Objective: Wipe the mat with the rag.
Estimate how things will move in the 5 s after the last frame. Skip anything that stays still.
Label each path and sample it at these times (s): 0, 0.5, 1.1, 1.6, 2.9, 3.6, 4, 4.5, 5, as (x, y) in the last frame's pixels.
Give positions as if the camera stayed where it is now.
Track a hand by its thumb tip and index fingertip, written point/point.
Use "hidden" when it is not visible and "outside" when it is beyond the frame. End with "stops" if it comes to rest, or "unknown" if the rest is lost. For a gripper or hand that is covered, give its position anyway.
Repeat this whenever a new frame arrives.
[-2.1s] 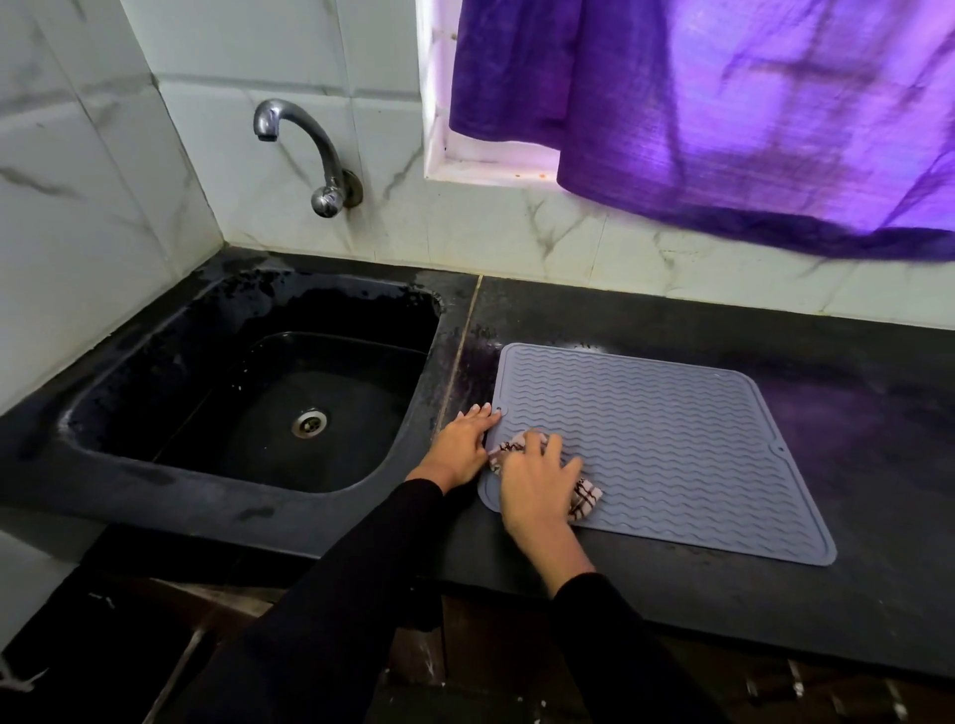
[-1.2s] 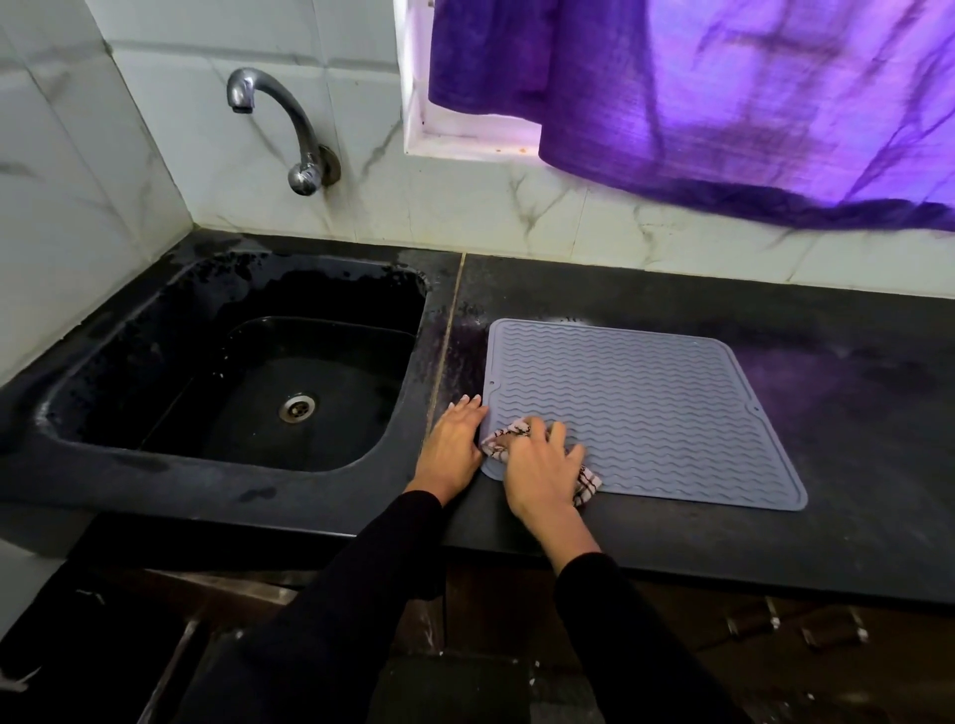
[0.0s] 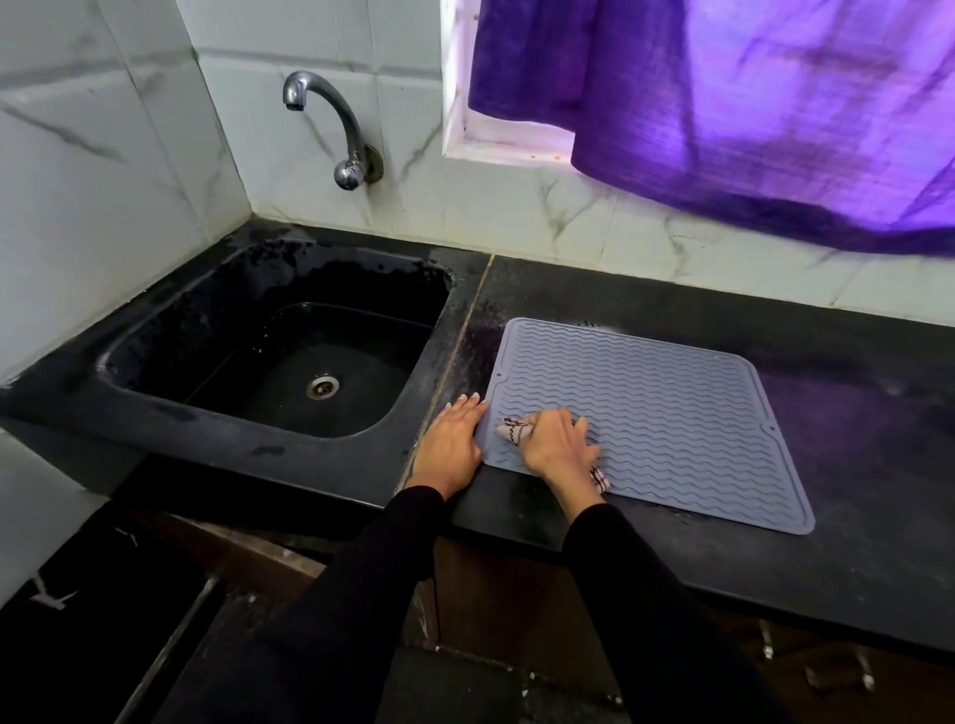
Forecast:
checkered rag: (549, 448) (568, 459) (547, 438) (545, 439) (553, 405) (557, 385) (558, 382) (562, 376) (557, 371)
left hand: (469, 429)/(482, 391) (467, 428)/(482, 392) (466, 427)/(481, 393) (468, 427)/(482, 392) (497, 384)/(501, 356) (499, 372)/(500, 359) (503, 366)/(496, 345) (503, 366)/(498, 343) (506, 361)/(502, 340)
right hand: (520, 434)/(528, 429) (541, 454)/(532, 441) (519, 435)/(508, 418) (513, 426)/(507, 419) (528, 409)/(537, 376) (536, 390)/(544, 361) (544, 381)/(544, 351) (547, 373)/(548, 347) (553, 377)/(546, 346)

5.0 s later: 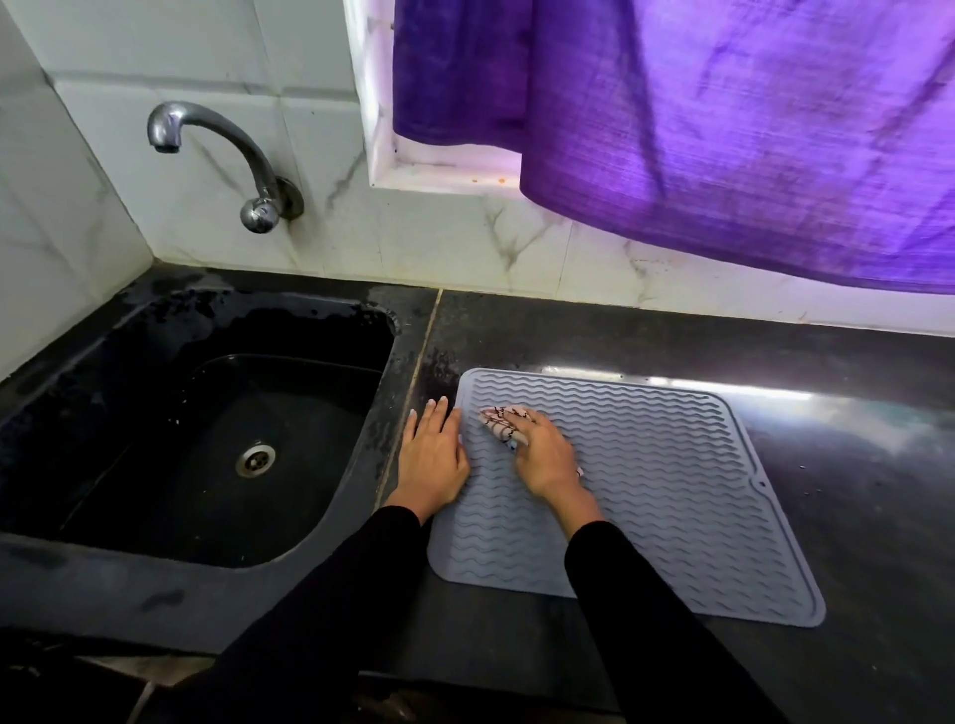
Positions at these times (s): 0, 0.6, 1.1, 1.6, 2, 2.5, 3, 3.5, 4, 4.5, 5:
checkered rag: (521, 436) (554, 433) (586, 409) (580, 436) (639, 409) (621, 458) (683, 420) (662, 446) (624, 467) (632, 483) (614, 506)
left hand: (460, 436)/(456, 404) (462, 436)/(458, 401) (461, 437)/(459, 402) (464, 436)/(459, 404) (466, 439)/(456, 406) (468, 435)/(455, 407) (469, 437)/(458, 407) (471, 436)/(459, 404) (464, 435)/(457, 405) (468, 437)/(456, 406) (464, 455)/(455, 425)
right hand: (517, 445)/(506, 407) (540, 437)/(545, 392) (586, 387)/(574, 396) (556, 445)/(566, 404) (638, 416)/(636, 390) (595, 472)/(601, 421) (681, 433)/(687, 396) (652, 444)/(645, 413) (619, 460)/(618, 453) (614, 495)/(616, 439) (593, 512)/(596, 475)

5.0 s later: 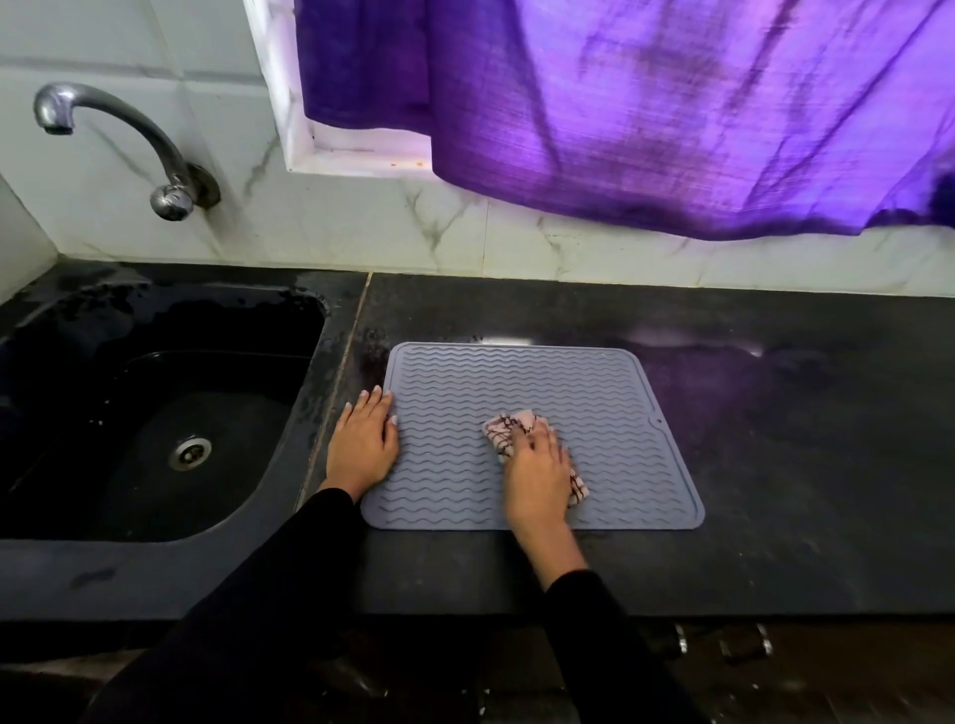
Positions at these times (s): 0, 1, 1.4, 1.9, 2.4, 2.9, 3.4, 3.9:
checkered rag: (531, 449) (513, 482) (513, 480) (560, 434) (553, 468) (594, 453) (618, 463) (650, 459)
left hand: (393, 418)/(385, 393) (382, 436)/(382, 405) (383, 434)/(382, 406) (377, 447)/(379, 414) stops
right hand: (512, 456)/(516, 425) (504, 486)/(504, 440) (498, 507)/(500, 466) (567, 456)/(555, 425) (556, 486)/(546, 439) (592, 456)/(586, 439) (613, 459)/(599, 436) (643, 464)/(645, 438)

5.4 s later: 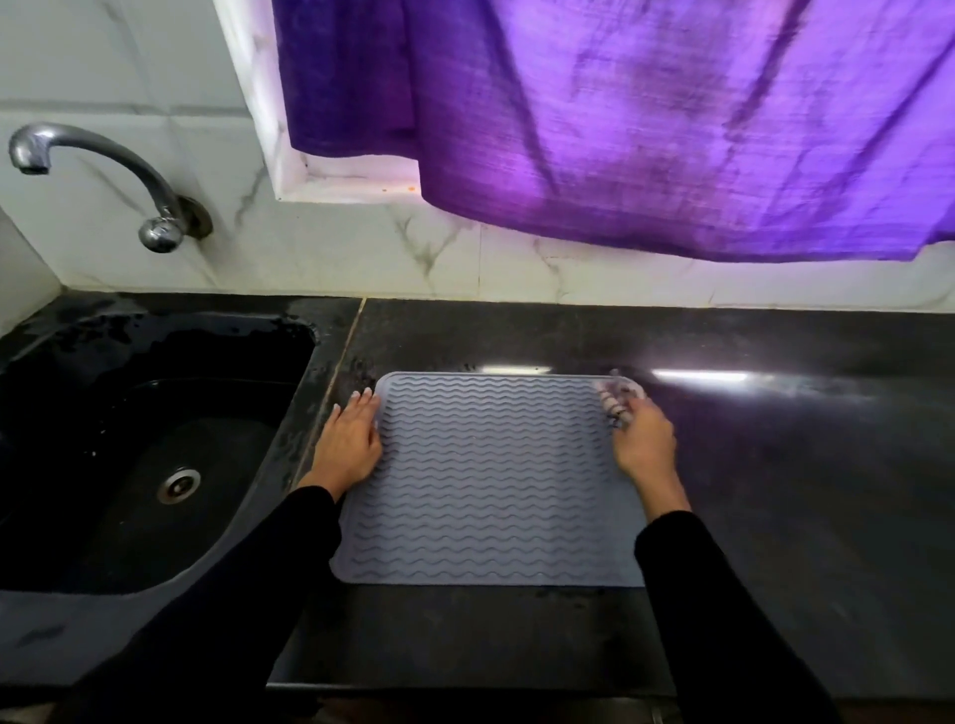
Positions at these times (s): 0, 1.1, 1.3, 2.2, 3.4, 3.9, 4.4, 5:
checkered rag: (624, 408) (614, 410) (610, 401) (535, 380) (512, 416) (509, 409) (561, 424) (588, 404)
right hand: (615, 420)/(615, 393) (600, 418)/(608, 390) (598, 402)/(598, 382) (532, 387)/(537, 383) (490, 427)/(482, 398) (474, 414)/(474, 399) (537, 411)/(532, 405) (563, 369)/(562, 377)

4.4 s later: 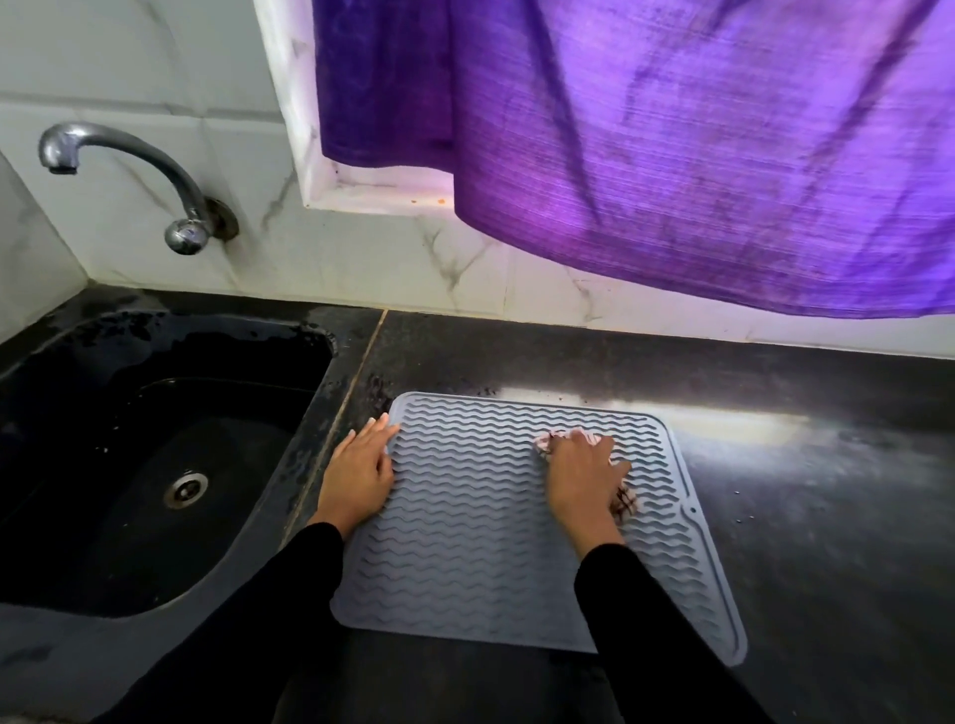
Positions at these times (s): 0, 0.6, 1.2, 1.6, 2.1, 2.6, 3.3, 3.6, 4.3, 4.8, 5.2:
checkered rag: (585, 464) (616, 446) (620, 468) (640, 463) (653, 479) (622, 513) (650, 502) (601, 566) (639, 565) (614, 591) (655, 647)
left hand: (382, 452)/(395, 424) (382, 454)/(395, 425) (380, 451)/(396, 423) (381, 452)/(395, 423) (379, 452)/(396, 422) (381, 452)/(394, 423) (377, 457)/(393, 425) (365, 476)/(387, 440) (368, 510)/(378, 474) stops
right hand: (560, 449)/(555, 440) (591, 406)/(590, 413) (586, 451)/(579, 447) (630, 452)/(638, 443) (644, 462)/(629, 440) (600, 522)/(607, 465) (655, 488)/(634, 457) (570, 590)/(577, 522) (627, 576)/(606, 527) (595, 588)/(583, 574) (608, 624)/(600, 594)

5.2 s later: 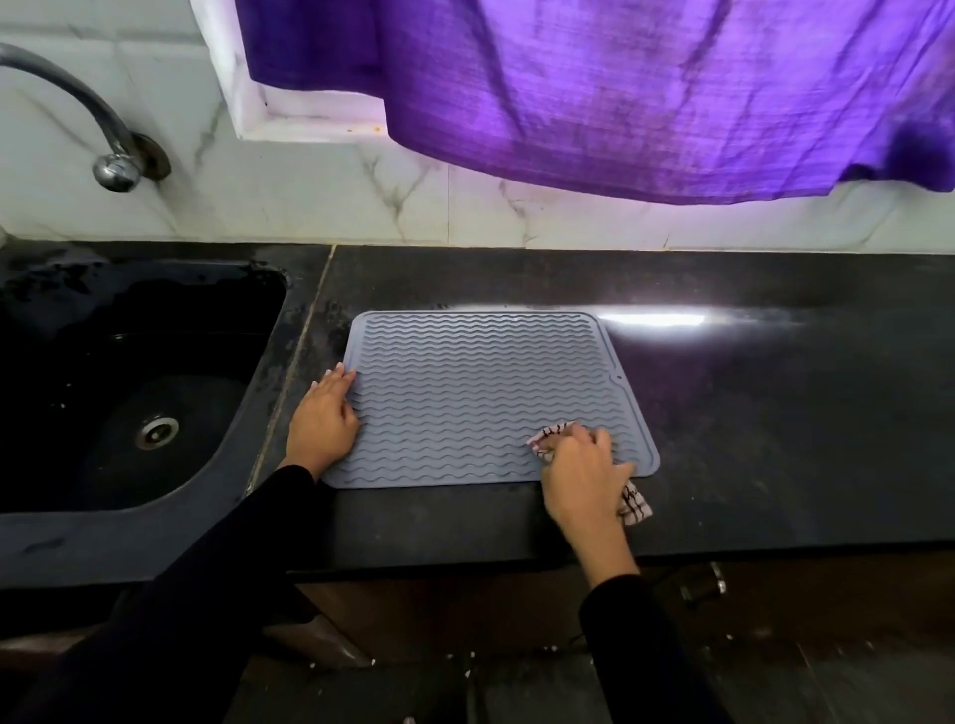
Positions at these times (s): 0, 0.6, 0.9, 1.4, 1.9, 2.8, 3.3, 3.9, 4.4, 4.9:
checkered rag: (589, 467) (613, 429) (598, 436) (615, 387) (545, 383) (442, 381) (397, 409) (413, 383) (371, 412) (331, 410)
left hand: (346, 406)/(349, 378) (343, 402)/(351, 373) (344, 400)/(352, 371) (343, 401)/(351, 375) (343, 402)/(350, 375) (343, 406)/(351, 371) (330, 410)/(346, 376) (320, 410)/(338, 373) (308, 411)/(318, 362) (295, 382)/(309, 363)
right hand: (552, 456)/(545, 440) (597, 384)/(601, 384) (560, 441)/(582, 398) (611, 365)/(603, 372) (546, 394)/(544, 370) (441, 387)/(432, 365) (381, 416)/(377, 400) (408, 359)/(403, 347) (358, 434)/(348, 381) (335, 434)/(331, 388)

